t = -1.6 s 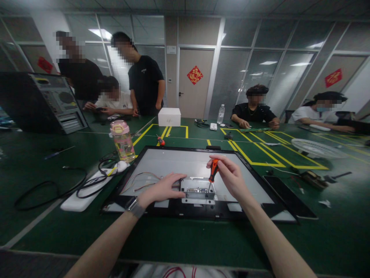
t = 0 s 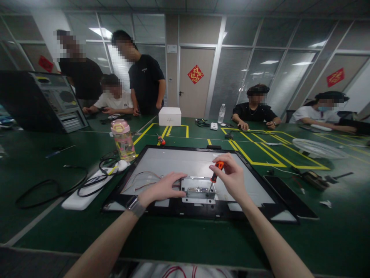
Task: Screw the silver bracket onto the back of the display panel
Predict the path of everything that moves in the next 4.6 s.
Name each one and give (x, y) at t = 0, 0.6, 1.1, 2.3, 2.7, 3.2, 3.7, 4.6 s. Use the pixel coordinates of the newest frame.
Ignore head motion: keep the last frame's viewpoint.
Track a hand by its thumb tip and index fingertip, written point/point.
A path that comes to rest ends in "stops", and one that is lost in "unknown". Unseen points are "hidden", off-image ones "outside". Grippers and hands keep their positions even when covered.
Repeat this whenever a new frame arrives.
orange and black screwdriver: (215, 175) (213, 173) (213, 175) (214, 175) (214, 176) (212, 174) (213, 173) (204, 173)
right hand: (212, 165)/(213, 163) (219, 160)/(211, 157) (219, 162)/(213, 163) (214, 166)/(212, 164) (213, 166)/(211, 165) (213, 165)/(209, 158) (213, 166)/(209, 157) (208, 164)/(210, 159)

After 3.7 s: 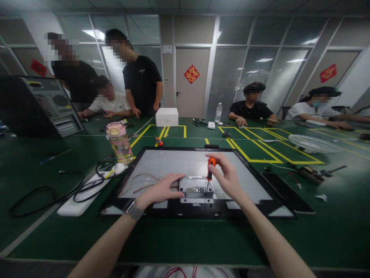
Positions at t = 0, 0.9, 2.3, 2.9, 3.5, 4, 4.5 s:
orange and black screwdriver: (210, 173) (201, 173) (193, 177) (195, 174) stops
right hand: (210, 166)/(205, 157) (205, 163)/(207, 158) (195, 173)/(191, 163) (196, 165)/(194, 161) (203, 165)/(196, 159) (201, 167)/(196, 159) (199, 168)/(198, 163)

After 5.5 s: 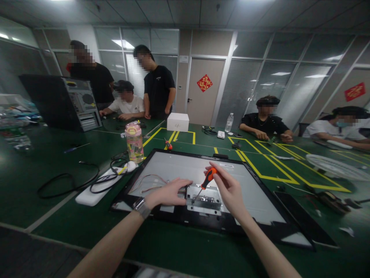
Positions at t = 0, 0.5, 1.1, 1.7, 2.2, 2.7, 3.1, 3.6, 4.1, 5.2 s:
right hand: (214, 174)/(209, 163) (212, 176)/(208, 169) (215, 174)/(210, 171) (217, 173)/(208, 166) stops

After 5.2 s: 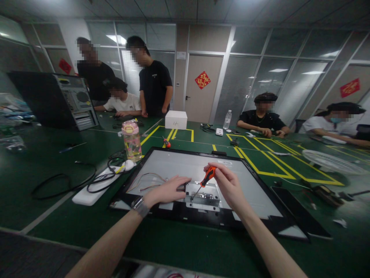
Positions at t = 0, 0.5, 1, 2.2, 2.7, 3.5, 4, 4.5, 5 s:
right hand: (215, 170)/(209, 164) (214, 170)/(207, 163) (215, 170)/(208, 166) (210, 174)/(207, 164) (211, 171)/(208, 162) (213, 172)/(208, 161) (212, 173)/(209, 165) (210, 174)/(208, 170) (213, 175)/(207, 172)

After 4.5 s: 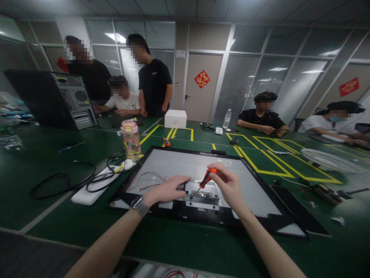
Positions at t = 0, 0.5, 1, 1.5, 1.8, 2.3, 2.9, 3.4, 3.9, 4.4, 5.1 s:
orange and black screwdriver: (204, 181) (204, 182) (204, 182) (204, 181) (203, 179) (204, 179) (215, 178) (219, 176) stops
right hand: (210, 173)/(208, 169) (212, 174)/(207, 171) (213, 173)/(208, 171) (213, 172)/(207, 166) (212, 171)/(206, 160) (209, 172)/(207, 161) (216, 169)/(218, 160) (216, 170)/(217, 161) (223, 169)/(218, 168) (225, 162)/(221, 167) (225, 162)/(218, 171)

